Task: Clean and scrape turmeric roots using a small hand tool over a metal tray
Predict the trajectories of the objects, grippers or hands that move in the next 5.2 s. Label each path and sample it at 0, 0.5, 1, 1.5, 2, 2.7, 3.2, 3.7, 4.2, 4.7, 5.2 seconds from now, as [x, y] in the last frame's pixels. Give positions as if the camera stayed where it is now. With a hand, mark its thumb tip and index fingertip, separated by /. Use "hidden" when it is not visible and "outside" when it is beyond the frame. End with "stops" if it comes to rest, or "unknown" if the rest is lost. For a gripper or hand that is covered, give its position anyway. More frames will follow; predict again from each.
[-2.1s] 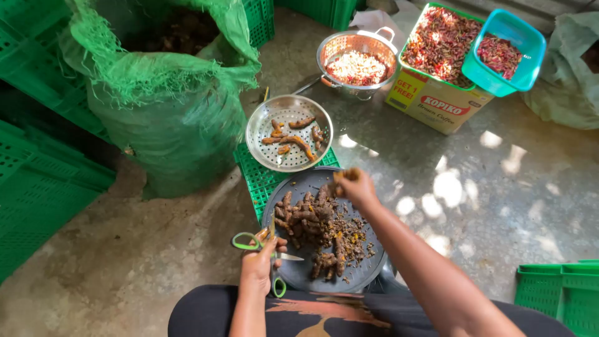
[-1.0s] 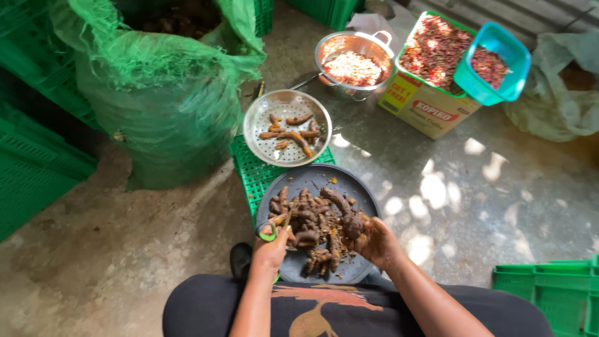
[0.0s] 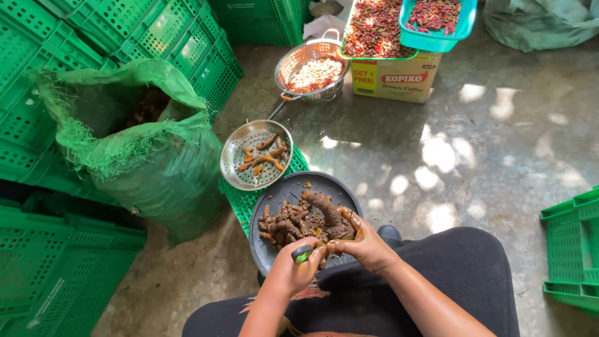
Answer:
large knobby turmeric root: [332, 218] [339, 210] [350, 210] [356, 214] [343, 226] [351, 221] [343, 228] [348, 233] [352, 223] [345, 227] [353, 219]
left hand: [322, 248]/[312, 261] [327, 241]/[330, 243] [330, 241]/[335, 247] [329, 238]/[333, 236] [328, 248]/[323, 262] [333, 242]/[332, 252] [327, 249]/[328, 252] [339, 251]/[345, 249] [325, 235]/[323, 249] [329, 248]/[319, 260] [341, 246]/[337, 258]
right hand: [329, 246]/[331, 213] [329, 235]/[342, 210] [330, 233]/[340, 211] [334, 232]/[344, 208] [341, 251]/[340, 221] [364, 225]/[338, 218] [334, 249]/[332, 226] [347, 260]/[330, 238] [355, 229]/[343, 216] [336, 251]/[335, 225] [342, 243]/[336, 223]

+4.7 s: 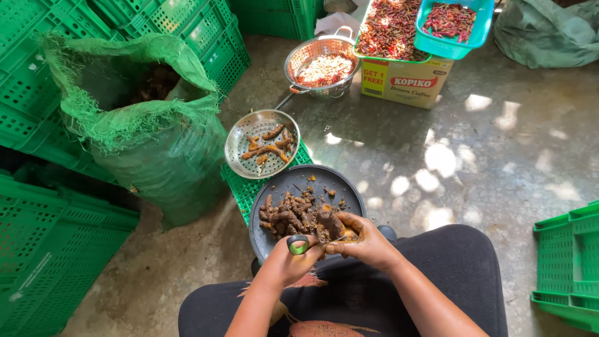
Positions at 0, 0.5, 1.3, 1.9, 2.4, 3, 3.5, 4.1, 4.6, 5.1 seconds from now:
green-handled scissors: [305, 244] [303, 249] [305, 252] [308, 250] [301, 247] [315, 252] [298, 247] [304, 249] [297, 244] [308, 242]
large knobby turmeric root: [333, 226] [340, 217] [340, 219] [341, 216] [339, 214] [340, 213] [336, 225] [349, 209] [343, 206] [342, 209]
left hand: [319, 247]/[310, 259] [331, 244]/[328, 256] [331, 246]/[324, 261] [327, 245]/[314, 259] [326, 239]/[327, 253] [326, 243]/[326, 251] [324, 247]/[322, 265] [327, 243]/[334, 249] [320, 232]/[324, 242] [326, 240]/[321, 253]
right hand: [327, 249]/[327, 223] [332, 241]/[327, 221] [357, 213]/[322, 207] [330, 244]/[330, 223] [347, 225]/[339, 206] [331, 239]/[336, 234] [355, 230]/[315, 227] [333, 237]/[336, 212] [334, 227]/[331, 200] [332, 238]/[330, 204]

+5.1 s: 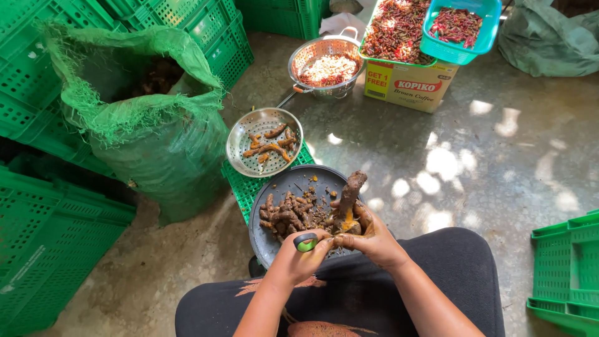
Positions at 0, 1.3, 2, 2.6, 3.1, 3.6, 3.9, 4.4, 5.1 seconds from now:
green-handled scissors: [312, 242] [302, 243] [310, 250] [310, 245] [321, 261] [310, 257] [306, 254] [293, 248] [304, 249]
large knobby turmeric root: [347, 210] [350, 206] [342, 205] [341, 213] [346, 208] [339, 207] [339, 209] [332, 222] [330, 220]
left hand: [330, 240]/[324, 253] [326, 236]/[329, 247] [331, 237]/[334, 244] [333, 242]/[325, 256] [331, 240]/[334, 244] [325, 240]/[329, 246] [333, 240]/[341, 239] [313, 229]/[316, 241] [325, 245]/[320, 258]
right hand: [337, 239]/[335, 205] [344, 226]/[333, 198] [334, 231]/[343, 203] [337, 242]/[333, 211] [334, 229]/[347, 206] [327, 230]/[338, 207] [333, 231]/[337, 208] [350, 210]/[320, 223] [328, 247]/[322, 214]

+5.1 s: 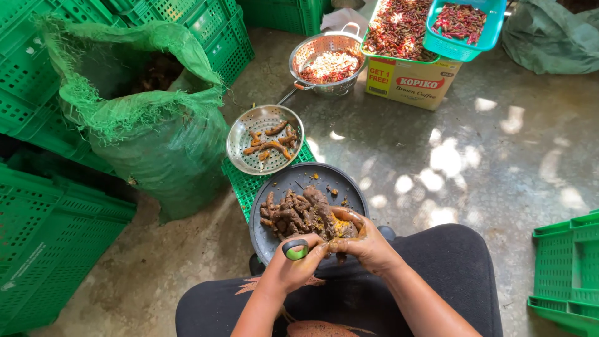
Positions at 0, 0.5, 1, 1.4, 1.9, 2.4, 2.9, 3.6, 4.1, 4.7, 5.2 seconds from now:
green-handled scissors: [303, 248] [317, 258] [300, 245] [306, 254] [312, 249] [305, 244] [304, 248] [303, 248] [304, 250] [312, 248] [304, 245]
large knobby turmeric root: [330, 219] [342, 204] [331, 221] [338, 210] [341, 212] [338, 205] [335, 208] [335, 210] [338, 207] [336, 204] [333, 198]
left hand: [325, 244]/[320, 257] [330, 239]/[339, 237] [325, 247]/[322, 258] [332, 238]/[335, 245] [326, 229]/[326, 238] [324, 241]/[316, 255] [325, 241]/[321, 256] [326, 240]/[321, 255] [331, 238]/[338, 233] [327, 235]/[329, 240] [323, 238]/[325, 247]
right hand: [328, 247]/[322, 212] [330, 226]/[341, 199] [332, 248]/[325, 226] [337, 230]/[334, 210] [343, 212]/[331, 198] [333, 240]/[335, 201] [331, 237]/[336, 208] [331, 236]/[335, 209] [331, 231]/[337, 209] [324, 221]/[335, 213] [339, 226]/[339, 199]

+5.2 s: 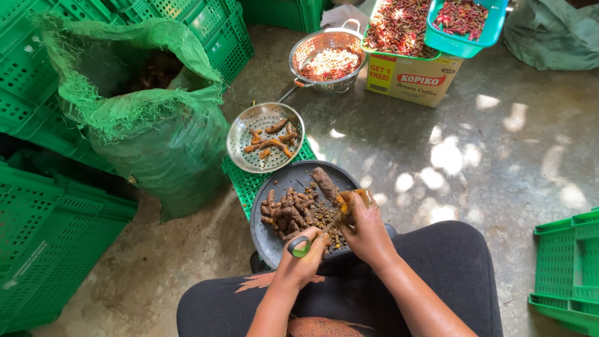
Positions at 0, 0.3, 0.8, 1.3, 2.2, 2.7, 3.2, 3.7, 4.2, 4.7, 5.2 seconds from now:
green-handled scissors: [306, 242] [304, 243] [304, 245] [306, 242] [304, 233] [307, 241] [303, 244] [326, 253] [308, 242] [304, 244] [300, 248]
large knobby turmeric root: [335, 196] [333, 207] [333, 204] [330, 207] [335, 215] [332, 214] [335, 208] [341, 202] [333, 218] [329, 222] [340, 212]
left hand: [325, 236]/[328, 245] [327, 238]/[329, 249] [323, 234]/[323, 246] [324, 234]/[320, 249] [323, 230]/[321, 245] [325, 240]/[318, 254] [323, 233]/[329, 236] [329, 240]/[330, 241] [325, 247]/[320, 258] [324, 248]/[322, 259] [327, 227]/[332, 239]
right hand: [341, 224]/[341, 197] [337, 236]/[333, 208] [326, 226]/[333, 211] [326, 227]/[332, 214] [362, 205]/[339, 211] [330, 239]/[333, 216] [328, 229]/[335, 210] [334, 221]/[346, 206] [336, 243]/[335, 218] [329, 245]/[334, 226] [370, 208]/[333, 218]

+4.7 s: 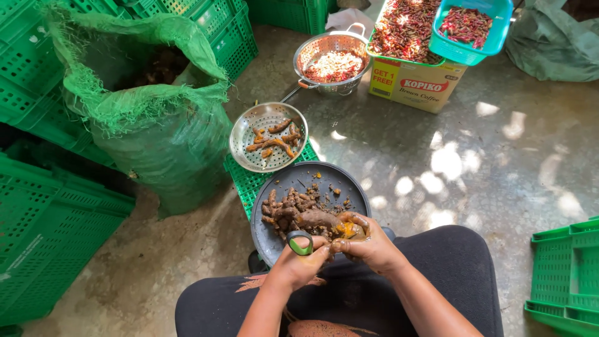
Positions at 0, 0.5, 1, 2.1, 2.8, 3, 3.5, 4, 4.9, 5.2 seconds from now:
green-handled scissors: [307, 243] [303, 248] [313, 240] [315, 240] [317, 234] [315, 236] [314, 239] [313, 239] [306, 208] [322, 221]
large knobby turmeric root: [332, 223] [344, 213] [345, 213] [346, 206] [341, 220] [338, 220] [343, 207] [348, 212] [350, 225] [353, 220]
left hand: [327, 248]/[324, 259] [330, 227]/[335, 239] [332, 244]/[330, 256] [335, 231]/[334, 243] [331, 240]/[331, 254] [333, 239]/[329, 251] [338, 235]/[337, 246] [333, 228]/[338, 236] [319, 212]/[313, 225] [337, 230]/[338, 236]
right hand: [332, 245]/[337, 227] [375, 210]/[336, 219] [344, 244]/[346, 211] [338, 224]/[344, 210] [344, 247]/[342, 220] [340, 240]/[344, 221] [340, 227]/[347, 212] [369, 200]/[347, 216] [349, 225]/[350, 229] [359, 224]/[358, 230]

